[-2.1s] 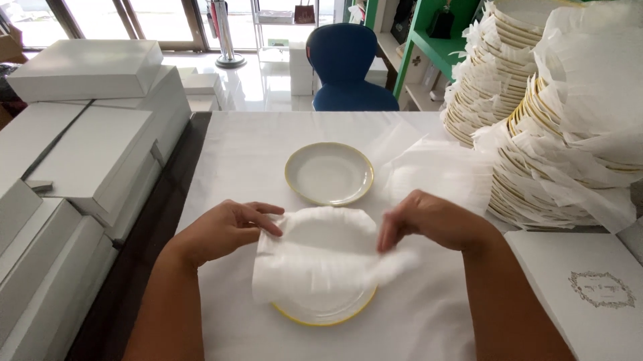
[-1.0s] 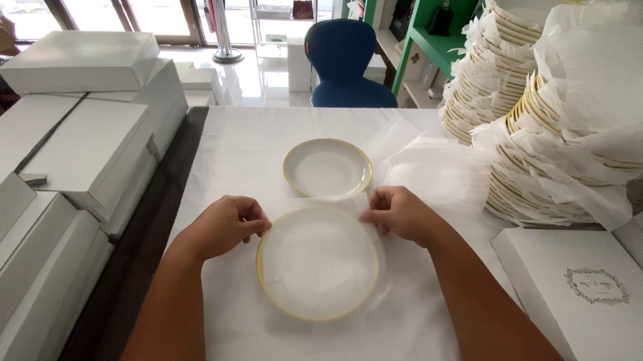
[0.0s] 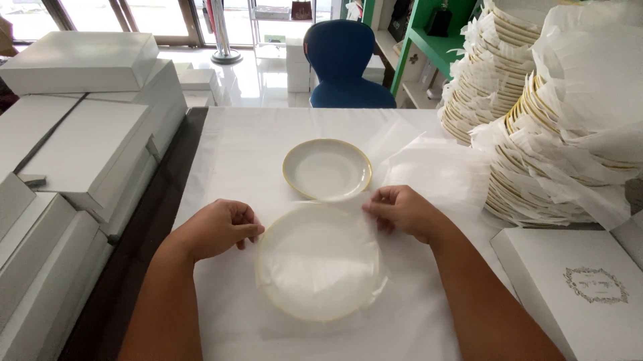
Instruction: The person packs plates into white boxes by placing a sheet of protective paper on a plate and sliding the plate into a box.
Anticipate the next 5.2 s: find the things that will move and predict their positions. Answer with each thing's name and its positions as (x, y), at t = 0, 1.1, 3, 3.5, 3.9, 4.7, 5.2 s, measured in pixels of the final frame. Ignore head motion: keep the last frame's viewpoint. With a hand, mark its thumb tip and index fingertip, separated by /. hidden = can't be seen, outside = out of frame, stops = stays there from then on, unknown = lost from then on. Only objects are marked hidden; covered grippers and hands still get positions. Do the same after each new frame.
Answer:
white protective paper sheet: (320, 259) (318, 276) hidden hidden hidden hidden hidden
yellow-rimmed white plate: (328, 170) (333, 197) (323, 259) stops
white box with gold emblem: (10, 201) (10, 201) (10, 201) (10, 201) outside (308, 168) (310, 171)
left hand: (255, 231)/(260, 234) (268, 223)/(266, 235) (251, 201)/(249, 201) (257, 182)/(262, 206) (283, 183)/(261, 185) (273, 183)/(252, 150) (290, 196)/(246, 163)
right hand: (366, 206)/(367, 211) (388, 187)/(385, 179) (231, 252)/(236, 211) outside outside (364, 182)/(361, 159) (356, 181)/(367, 142)

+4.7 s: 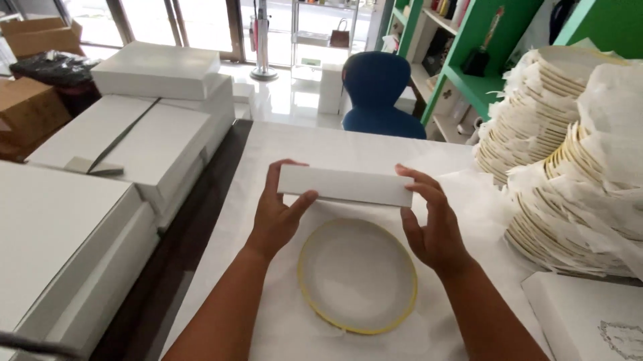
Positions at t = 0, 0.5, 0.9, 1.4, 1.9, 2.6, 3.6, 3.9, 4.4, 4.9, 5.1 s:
white box with gold emblem: (346, 186) (350, 189) (354, 198) (354, 198) (356, 198) (355, 202) (359, 201) (362, 204) (341, 193) (350, 194) (359, 199)
left hand: (320, 196)/(302, 163) (332, 210)/(296, 175) (335, 212)/(305, 178) (351, 233)/(331, 196) (356, 234)/(332, 194) (346, 232)/(339, 199) (321, 189)/(324, 201) (327, 190)/(331, 210) (301, 179)/(304, 199) (305, 177)/(309, 198) (337, 201)/(313, 182)
right hand: (406, 205)/(407, 183) (398, 203)/(410, 168) (389, 217)/(414, 191) (374, 233)/(373, 205) (373, 232)/(372, 208) (377, 230)/(368, 205) (410, 197)/(407, 204) (402, 197)/(409, 189) (414, 196)/(424, 178) (423, 191)/(430, 170) (421, 196)/(413, 195)

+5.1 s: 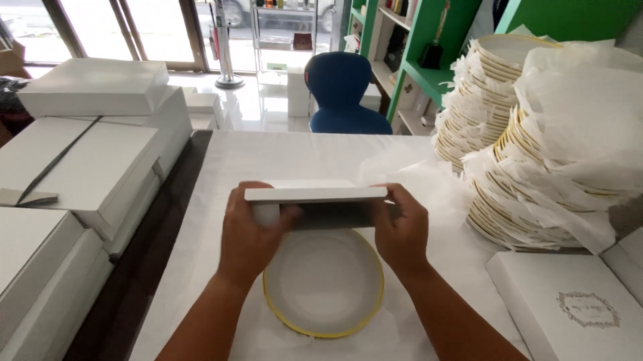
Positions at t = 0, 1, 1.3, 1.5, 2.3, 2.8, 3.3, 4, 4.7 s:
white protective paper sheet: hidden hidden hidden hidden (356, 321) (375, 338) (407, 320) hidden hidden
yellow-rimmed white plate: (323, 280) (323, 280) (323, 280) (323, 280) (323, 280) (354, 298) (415, 272) (450, 274) (375, 211)
white box with gold emblem: (318, 203) (333, 205) (331, 198) (310, 177) (308, 191) (311, 192) (341, 202) (370, 217) (368, 220)
left hand: (294, 207)/(267, 190) (266, 225)/(285, 222) (278, 227)/(297, 218) (283, 221)/(294, 188) (282, 228)/(302, 202) (294, 232)/(310, 215) (323, 262)/(336, 250) (375, 331)/(402, 269) (331, 261)/(352, 216)
right hand: (375, 193)/(369, 193) (395, 180)/(385, 189) (393, 181)/(407, 176) (377, 235)/(398, 243) (386, 275)/(427, 295) (399, 301)/(391, 301) (439, 285)/(444, 290) (421, 250)/(408, 252) (381, 219)/(379, 208)

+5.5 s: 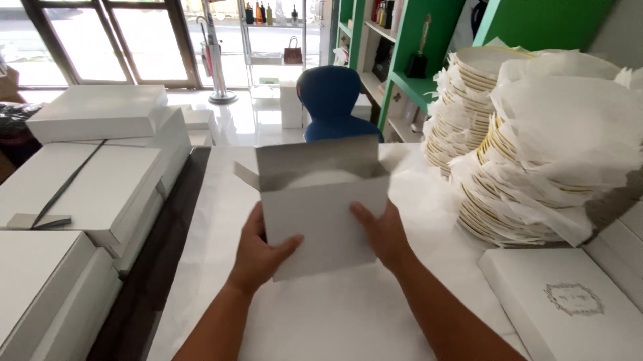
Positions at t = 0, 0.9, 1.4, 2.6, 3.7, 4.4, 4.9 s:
yellow-rimmed white plate: (323, 180) (339, 208) (343, 225) hidden hidden hidden hidden
white box with gold emblem: (323, 219) (325, 234) (327, 239) (328, 238) (329, 241) stops
left hand: (304, 238)/(283, 207) (286, 239)/(261, 215) (279, 241)/(235, 195) (266, 228)/(264, 229) (269, 222)/(270, 225) (306, 255)/(268, 231) (249, 217)/(259, 212)
right hand: (353, 200)/(364, 192) (356, 234)/(384, 208) (365, 244)/(407, 178) (399, 217)/(400, 213) (398, 215)/(384, 204) (369, 233)/(377, 216) (287, 211)/(285, 207)

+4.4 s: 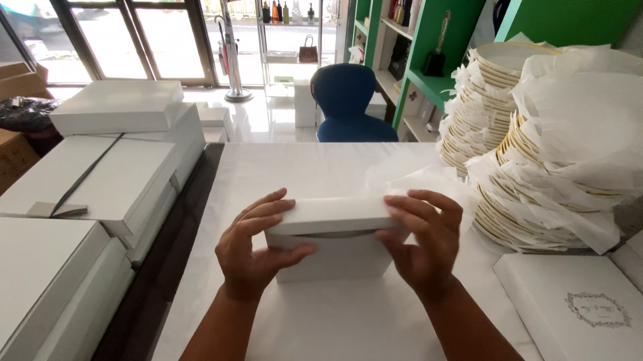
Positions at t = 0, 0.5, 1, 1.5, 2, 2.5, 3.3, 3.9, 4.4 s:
left hand: (315, 250)/(277, 224) (259, 210)/(269, 205) (291, 221)/(270, 203) (297, 224)/(267, 205) (270, 209)/(269, 200) (275, 212)/(271, 214) (277, 208)/(267, 192) (274, 202)/(280, 190) (277, 207)/(283, 194)
right hand: (380, 230)/(389, 213) (296, 205)/(295, 201) (293, 204)/(290, 194) (282, 205)/(289, 190) (283, 200)/(278, 193) (284, 206)/(281, 199) (288, 194)/(285, 191) (377, 193)/(362, 176) (381, 181)/(370, 177)

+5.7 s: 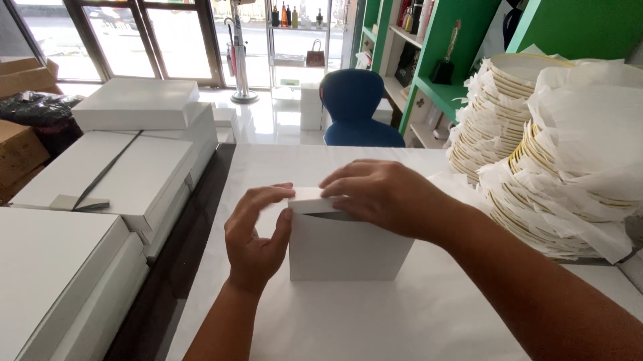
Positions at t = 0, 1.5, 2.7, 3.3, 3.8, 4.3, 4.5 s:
white box with gold emblem: (348, 234) (350, 233) (352, 233) (337, 239) (347, 307) (443, 337) (578, 357)
left hand: (288, 208)/(297, 200) (308, 216)/(302, 194) (310, 217)/(314, 203) (319, 220)/(315, 216) (317, 316)/(310, 266) unknown
right hand: (333, 207)/(323, 200) (380, 188)/(365, 178) (403, 222)/(397, 202) (347, 218)/(347, 218) (448, 304)/(410, 300) outside outside

